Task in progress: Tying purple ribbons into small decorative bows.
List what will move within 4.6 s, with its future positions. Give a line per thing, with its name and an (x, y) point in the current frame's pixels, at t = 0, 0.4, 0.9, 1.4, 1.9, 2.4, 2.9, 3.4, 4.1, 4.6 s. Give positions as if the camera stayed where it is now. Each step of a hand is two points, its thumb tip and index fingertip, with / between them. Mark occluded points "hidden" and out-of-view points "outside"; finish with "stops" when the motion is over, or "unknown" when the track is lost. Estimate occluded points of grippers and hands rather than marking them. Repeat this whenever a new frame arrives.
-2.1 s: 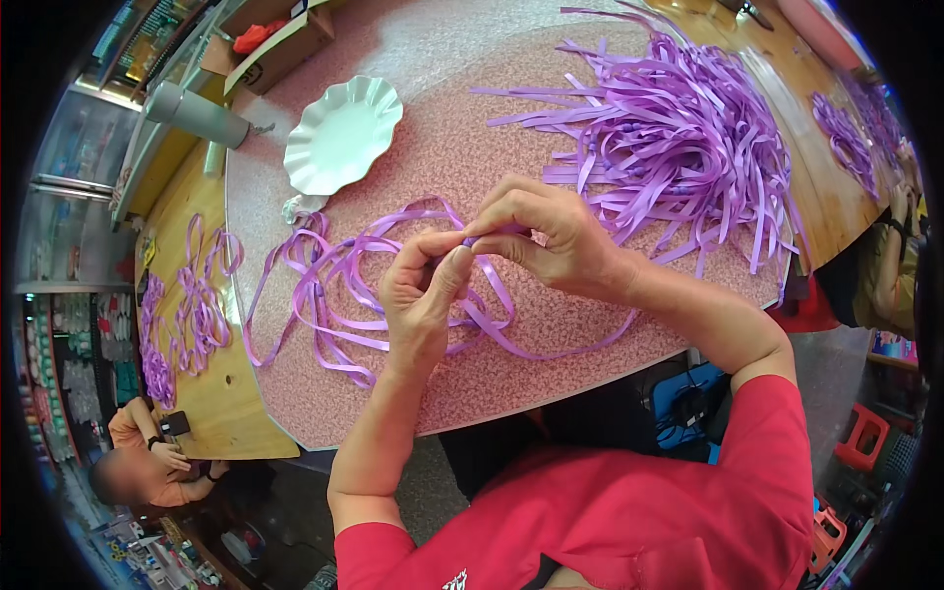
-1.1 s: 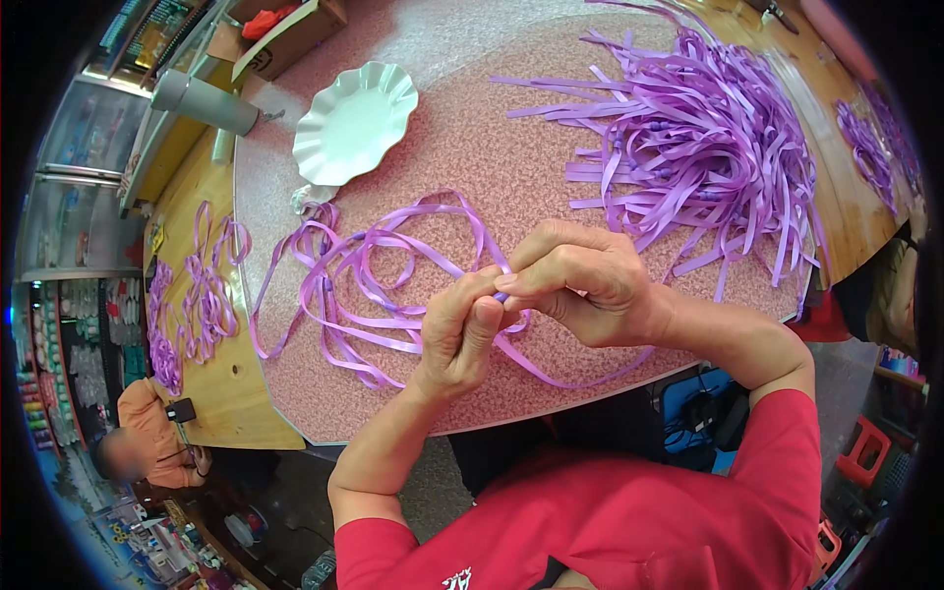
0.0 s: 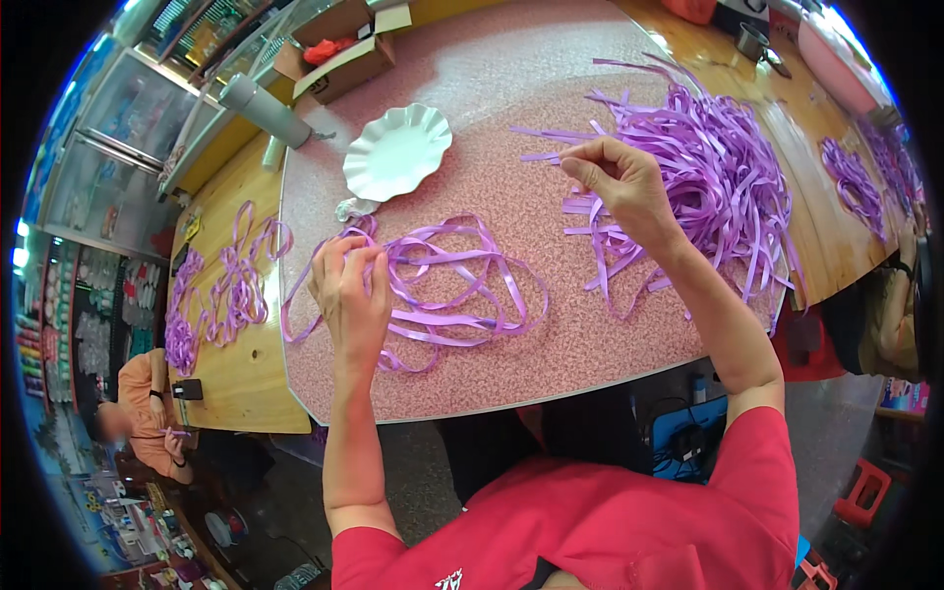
purple satin ribbon: hidden hidden hidden (711, 107) (668, 124) (561, 213) (557, 225) (500, 323) (493, 337) (484, 342)
left hand: (387, 262)/(375, 249) (429, 192)/(394, 171) (539, 273)/(531, 274) (580, 326)/(583, 314) (568, 266)/(558, 211) (490, 257)/(503, 240) (414, 309)/(420, 301) (474, 326)/(485, 325) (470, 344)/(478, 336) (469, 350)/(477, 346)
right hand: (569, 169)/(564, 162) (657, 160)/(653, 165) (704, 137)/(711, 135) (709, 116)/(722, 124) (644, 90)/(663, 117) (623, 193)/(642, 198) (728, 143)/(738, 152) (482, 350)/(467, 317) (507, 332)/(510, 325) (495, 355)/(490, 343)

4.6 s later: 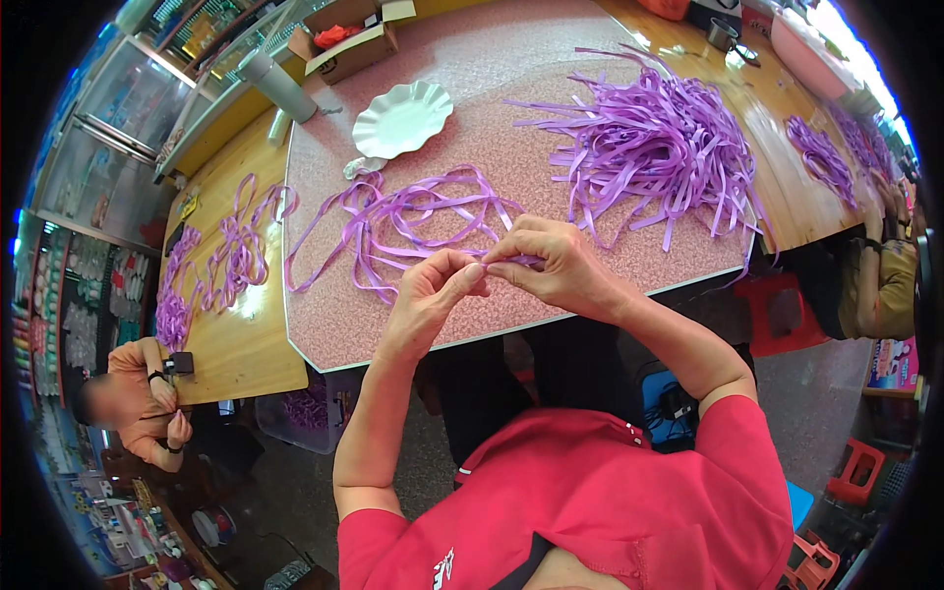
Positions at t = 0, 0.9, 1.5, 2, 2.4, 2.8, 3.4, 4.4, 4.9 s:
purple satin ribbon: (488, 261) (500, 264) (498, 243) (494, 248) (494, 247) (497, 258) (493, 270) (502, 252) (502, 250)
left hand: (475, 268)/(481, 269) (479, 282)/(474, 278) (493, 258)/(490, 251) (484, 274)/(489, 259) (489, 262)/(481, 254) (498, 283)/(508, 269) (479, 265)/(485, 261) (500, 257)/(499, 259) (500, 261)/(497, 252)
right hand: (498, 272)/(494, 259) (520, 265)/(518, 257) (508, 251)/(514, 256) (500, 245)/(503, 259) (510, 242)/(499, 249) (505, 248)/(505, 270) (501, 284)/(505, 271) (511, 260)/(512, 248) (513, 257)/(512, 245)

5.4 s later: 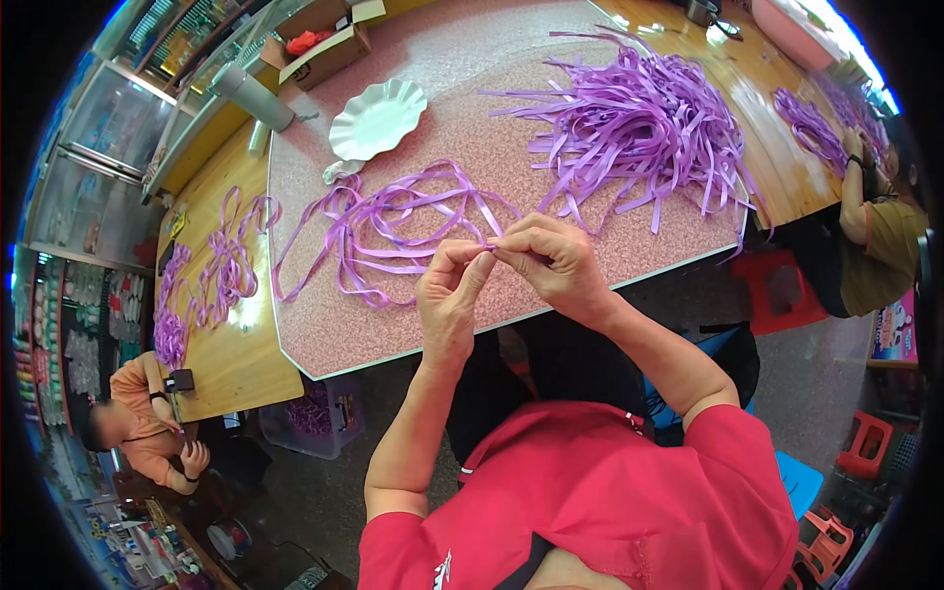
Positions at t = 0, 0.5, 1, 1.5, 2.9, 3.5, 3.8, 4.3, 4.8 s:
purple satin ribbon: (491, 248) (503, 254) (508, 259) (499, 253) (511, 256) (524, 254) (523, 257) (524, 264) (527, 266)
left hand: (488, 256)/(483, 250) (496, 264)/(492, 264) (498, 263)/(493, 262) (493, 260)/(481, 250) (505, 265)/(499, 255) (521, 269)/(514, 257) stops
right hand: (502, 255)/(495, 244) (506, 266)/(509, 263) (522, 249)/(514, 258) (515, 244)/(505, 261) (525, 262)/(524, 251) (539, 259)/(535, 249) (541, 261)/(538, 252) (536, 268)/(529, 259) (533, 272)/(530, 268)

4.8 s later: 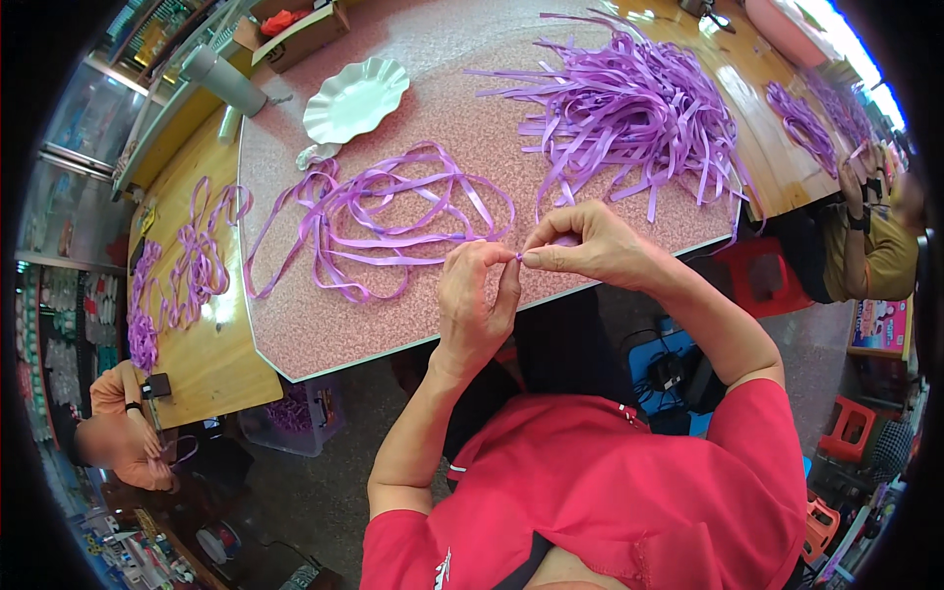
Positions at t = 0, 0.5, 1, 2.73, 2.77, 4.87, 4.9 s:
purple satin ribbon: (521, 255) (519, 255) (525, 253) (523, 254) (522, 253) (554, 202) (552, 190)
left hand: (513, 260)/(507, 253) (512, 266)/(505, 256) (518, 270)/(511, 260) (508, 269)/(511, 253) (508, 269)/(510, 254) (513, 262)/(523, 217) (505, 257)/(512, 218)
right hand: (529, 262)/(524, 258) (527, 264)/(521, 260) (533, 250)/(531, 246) (524, 259)/(517, 258) (525, 261)/(518, 260) (641, 94)/(602, 103) (676, 74)/(640, 74)

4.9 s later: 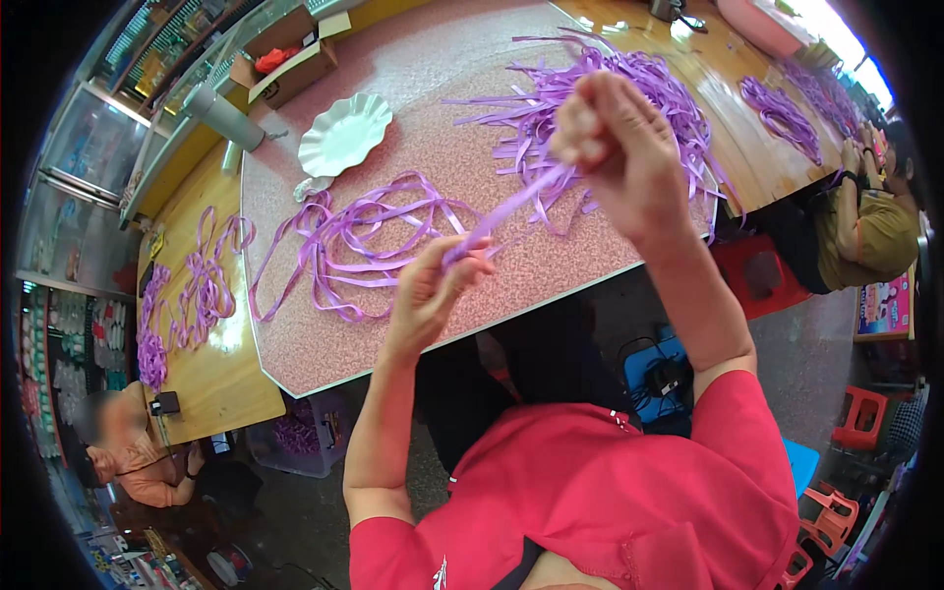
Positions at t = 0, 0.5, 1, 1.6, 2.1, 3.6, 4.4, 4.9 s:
purple satin ribbon: (510, 206) (516, 219) (439, 283) (442, 288) (438, 301) (434, 286) (432, 285) (435, 294)
left hand: (477, 270)/(485, 235) (349, 307)/(354, 303) (428, 288)/(431, 287) (426, 295)/(431, 297) (424, 299)/(432, 306) (428, 301)/(422, 295) (428, 299)/(421, 295) (426, 300)/(430, 289)
right hand: (610, 84)/(575, 90) (656, 84)/(643, 90) (450, 275)/(433, 256) (445, 311)/(431, 283) (447, 305)/(441, 295) (452, 297)/(453, 293) (439, 278)/(436, 284) (454, 298)/(441, 294)

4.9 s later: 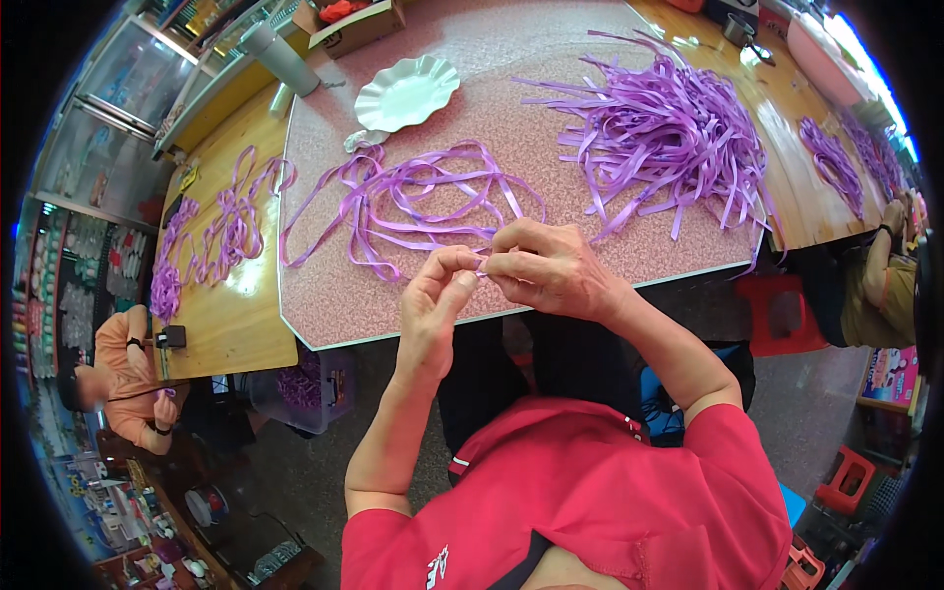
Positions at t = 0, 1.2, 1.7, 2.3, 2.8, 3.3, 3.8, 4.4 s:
purple satin ribbon: (482, 267) (486, 251) (493, 253) (495, 261) (497, 267) (496, 268) (504, 263) (498, 276)
left hand: (472, 271)/(477, 261) (484, 259)/(473, 249) (487, 260)/(481, 257) (493, 269)/(483, 263) (495, 274)/(485, 267) (495, 274)/(484, 268) (505, 278)/(501, 246) (488, 277)/(483, 260)
right hand: (500, 275)/(490, 268) (496, 245)/(491, 256) (501, 249)/(494, 253) (507, 265)/(502, 258) (506, 268)/(502, 267) (503, 267)/(501, 265) (509, 264)/(505, 263) (509, 274)/(517, 282)

